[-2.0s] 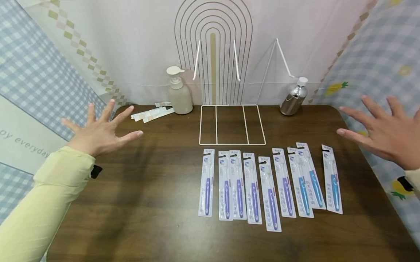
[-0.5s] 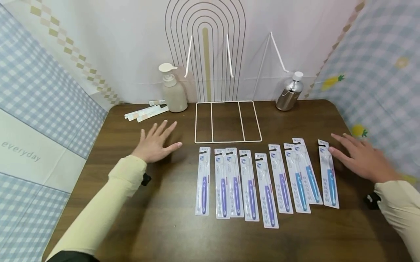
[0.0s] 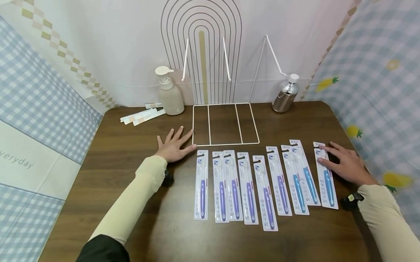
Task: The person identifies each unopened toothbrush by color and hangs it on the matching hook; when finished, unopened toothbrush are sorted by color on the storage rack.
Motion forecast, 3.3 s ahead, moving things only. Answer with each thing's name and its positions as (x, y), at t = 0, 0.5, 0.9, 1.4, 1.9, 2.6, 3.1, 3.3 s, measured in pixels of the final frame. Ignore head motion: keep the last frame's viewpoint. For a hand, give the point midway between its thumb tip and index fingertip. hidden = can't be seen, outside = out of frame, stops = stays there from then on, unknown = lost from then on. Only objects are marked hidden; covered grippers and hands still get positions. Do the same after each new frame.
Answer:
packaged blue toothbrush: (326, 176) (326, 178) (327, 172) (301, 138) (283, 113) (267, 91) (264, 73) (263, 69)
right hand: (322, 152) (324, 153) (328, 147) (303, 120) (286, 96) (272, 79) (265, 60) (264, 57)

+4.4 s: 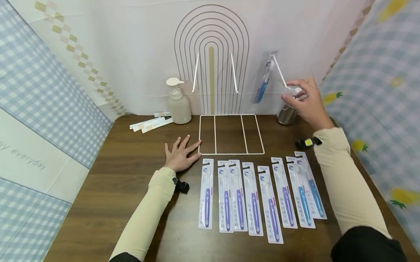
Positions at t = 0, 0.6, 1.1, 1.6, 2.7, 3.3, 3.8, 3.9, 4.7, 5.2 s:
packaged blue toothbrush: (311, 185) (311, 185) (311, 184) (311, 186) (305, 126) (297, 116) (296, 116) (296, 115) (288, 111) (278, 92)

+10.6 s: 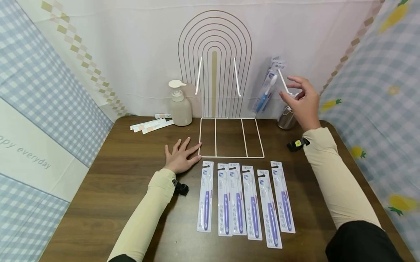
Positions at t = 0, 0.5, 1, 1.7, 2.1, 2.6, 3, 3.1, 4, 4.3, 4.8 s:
packaged purple toothbrush: (283, 197) (283, 197) (283, 197) (284, 195) (283, 188) (270, 144) (252, 124) (250, 123) (236, 100) (235, 92) (235, 88)
right hand: (285, 85) (286, 130) (284, 167) (281, 172) (279, 164) (270, 130) (255, 112) (252, 110) (240, 88) (238, 79) (239, 76)

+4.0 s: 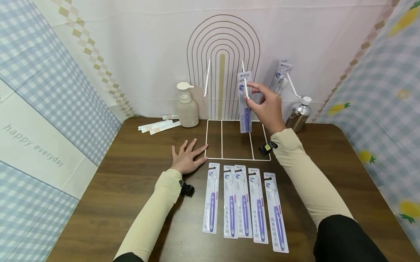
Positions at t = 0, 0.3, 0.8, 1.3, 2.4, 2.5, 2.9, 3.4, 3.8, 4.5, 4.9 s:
packaged purple toothbrush: (245, 102) (244, 94) (244, 90) (240, 88) stops
packaged purple toothbrush: (276, 213) (276, 213) (276, 213) (276, 213) (276, 213) (276, 213) (277, 210) (274, 191) (267, 146) (255, 119) (252, 108)
right hand: (247, 90) (246, 82) (246, 79) (256, 115) (272, 183) (272, 185) (274, 184) (273, 168) (267, 135) (254, 106) (251, 96)

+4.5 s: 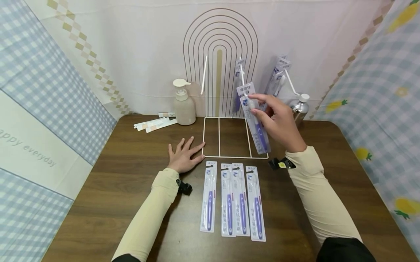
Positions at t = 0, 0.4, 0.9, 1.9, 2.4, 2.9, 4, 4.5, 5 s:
packaged purple toothbrush: (254, 119) (250, 107) (246, 95) (240, 95) stops
packaged purple toothbrush: (256, 204) (256, 204) (256, 204) (256, 204) (256, 204) (256, 203) (261, 182) (260, 130) (257, 118)
right hand: (252, 104) (249, 94) (247, 83) (265, 126) (260, 167) (256, 177) (260, 161) (261, 117) (255, 105)

